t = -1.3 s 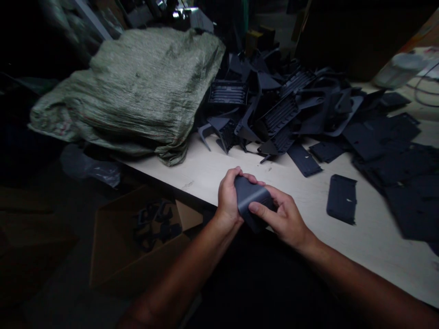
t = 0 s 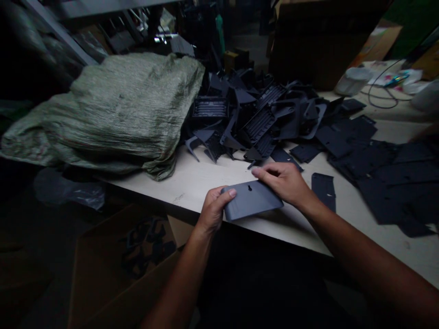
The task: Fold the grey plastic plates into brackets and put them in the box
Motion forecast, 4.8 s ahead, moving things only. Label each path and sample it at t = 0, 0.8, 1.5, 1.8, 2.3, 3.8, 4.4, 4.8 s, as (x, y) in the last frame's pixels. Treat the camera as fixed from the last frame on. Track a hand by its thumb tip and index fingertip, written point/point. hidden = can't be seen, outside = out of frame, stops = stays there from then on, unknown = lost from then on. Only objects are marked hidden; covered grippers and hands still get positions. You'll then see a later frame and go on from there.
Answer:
grey plastic bracket with keyhole plate: (252, 199) (233, 200) (240, 199) (240, 201) (240, 202) (244, 202) (237, 208) (230, 215)
left hand: (235, 191)/(238, 197) (218, 176)/(235, 182) (228, 183)/(235, 180) (226, 184)/(235, 181) (233, 186)/(240, 184) (220, 200)/(233, 198) (226, 186)/(235, 190) (212, 185)/(221, 190)
right hand: (255, 171)/(260, 181) (240, 220)/(246, 220) (234, 218)/(235, 195) (232, 219)/(233, 194) (244, 215)/(236, 202) (253, 199)/(245, 206) (238, 220)/(236, 216) (244, 214)/(237, 218)

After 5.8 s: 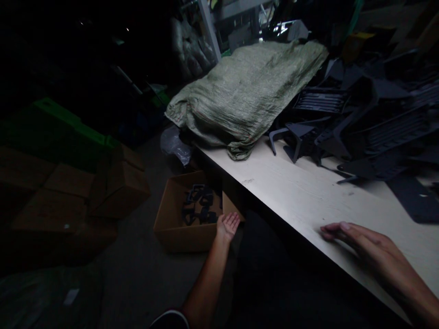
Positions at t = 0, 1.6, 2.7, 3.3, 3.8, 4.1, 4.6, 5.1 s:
ribbed grey plastic bracket body: (396, 131) (412, 196) (344, 255) (352, 270) (341, 257) (339, 252) (353, 266) (361, 278)
grey plastic keyhole plate: outside outside outside outside (382, 268) (346, 253) (347, 257) (354, 281)
left hand: (227, 214)/(231, 211) (296, 209)/(289, 202) (309, 202)/(370, 223) (319, 210)/(367, 239) (318, 211)/(354, 226) (320, 212)/(350, 225) (328, 222)/(357, 229) (334, 221)/(346, 226)
right hand: (342, 225)/(328, 230) (379, 216)/(375, 216) outside outside (371, 298)/(384, 259) (340, 279)/(345, 247) (344, 279)/(356, 244) (358, 281)/(351, 270)

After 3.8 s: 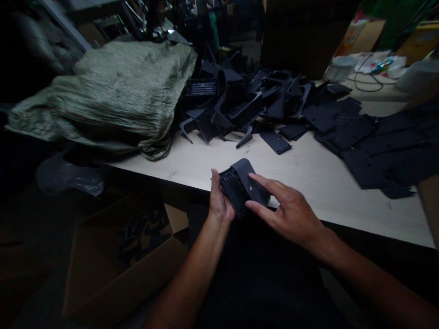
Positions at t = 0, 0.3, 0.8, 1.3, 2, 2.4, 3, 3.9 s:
ribbed grey plastic bracket body: (233, 191) (231, 188) (230, 188) (233, 193) (238, 202) (256, 217) (267, 232) (254, 199)
grey plastic keyhole plate: (252, 183) (241, 188) (238, 189) (244, 202) (244, 206) (256, 216) (261, 225) (249, 191)
left hand: (214, 167)/(240, 168) (215, 167)/(238, 168) (215, 169)/(238, 167) (223, 168)/(231, 168) (231, 171)/(231, 177) (239, 175)/(239, 185) (234, 176)/(236, 187) (230, 191)/(232, 191)
right hand: (249, 205)/(248, 175) (239, 208)/(237, 184) (236, 204)/(238, 177) (236, 197)/(239, 196) (244, 208)/(245, 208) (246, 234)/(253, 205) (282, 213)/(272, 221) (291, 175)/(283, 182)

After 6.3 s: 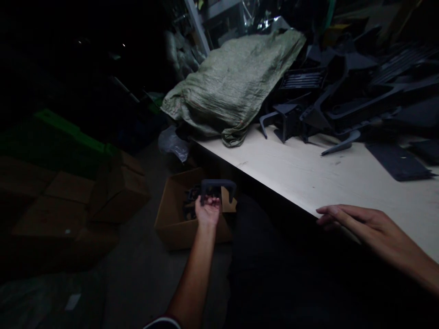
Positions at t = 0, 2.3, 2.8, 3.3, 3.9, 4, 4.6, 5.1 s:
grey plastic keyhole plate: (399, 161) (399, 161) (374, 132) (388, 162) (392, 183) (387, 184) (395, 187) (425, 184)
ribbed grey plastic bracket body: (381, 104) (381, 104) (381, 104) (381, 104) (372, 107) (369, 107) (332, 112) (327, 211)
right hand: (329, 210)/(316, 215) (370, 150)/(376, 131) (373, 133)/(376, 119) (398, 179)/(392, 171) (411, 192)/(418, 184) (395, 196)/(411, 181) (417, 200)/(432, 181) outside

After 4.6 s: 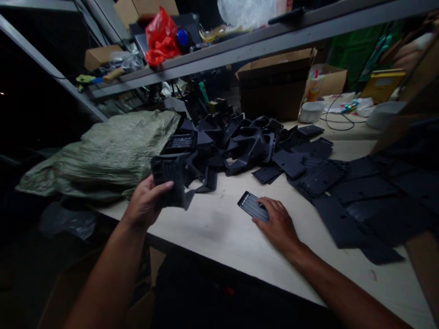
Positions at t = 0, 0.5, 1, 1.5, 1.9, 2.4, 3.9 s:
grey plastic keyhole plate: (254, 207) (258, 203) (252, 205) (234, 214) (177, 265) (168, 272) (176, 285)
ribbed grey plastic bracket body: (171, 181) (181, 268) (184, 283) (193, 268) (193, 257) (185, 265) (197, 277)
left hand: (175, 186)/(175, 179) (146, 244)/(176, 236) (149, 259)/(187, 269) (144, 251)/(172, 244) (153, 245)/(183, 238) (151, 254)/(180, 241) (154, 237)/(165, 235)
right hand: (257, 217)/(257, 202) (267, 209)/(261, 198) (253, 218)/(249, 211) (226, 230)/(232, 210) (171, 290)/(170, 257) (166, 275)/(174, 250) (185, 264)/(194, 282)

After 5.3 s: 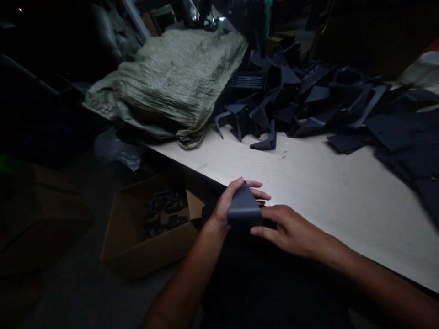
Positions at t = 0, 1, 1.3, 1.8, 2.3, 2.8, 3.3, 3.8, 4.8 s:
grey plastic keyhole plate: (245, 213) (261, 219) (272, 224) (271, 198) (261, 207) (258, 209) (253, 208) (242, 209) hidden
ribbed grey plastic bracket body: (244, 204) (258, 219) (270, 226) (269, 199) (256, 202) (252, 204) (248, 202) (239, 204) hidden
left hand: (245, 181)/(256, 188) (239, 188)/(243, 197) (255, 201)/(247, 217) (252, 204)/(256, 211) (251, 186)/(257, 186) (243, 189)/(251, 188) (240, 189)/(248, 187) (231, 183)/(238, 184) (160, 226)/(163, 218)
right hand: (253, 230)/(254, 231) (270, 205)/(280, 225) (270, 198)/(272, 212) (280, 191)/(267, 201) (262, 213)/(253, 204) (251, 222)/(251, 200) (250, 220)/(245, 197) (256, 207)/(249, 212) (260, 181)/(260, 187)

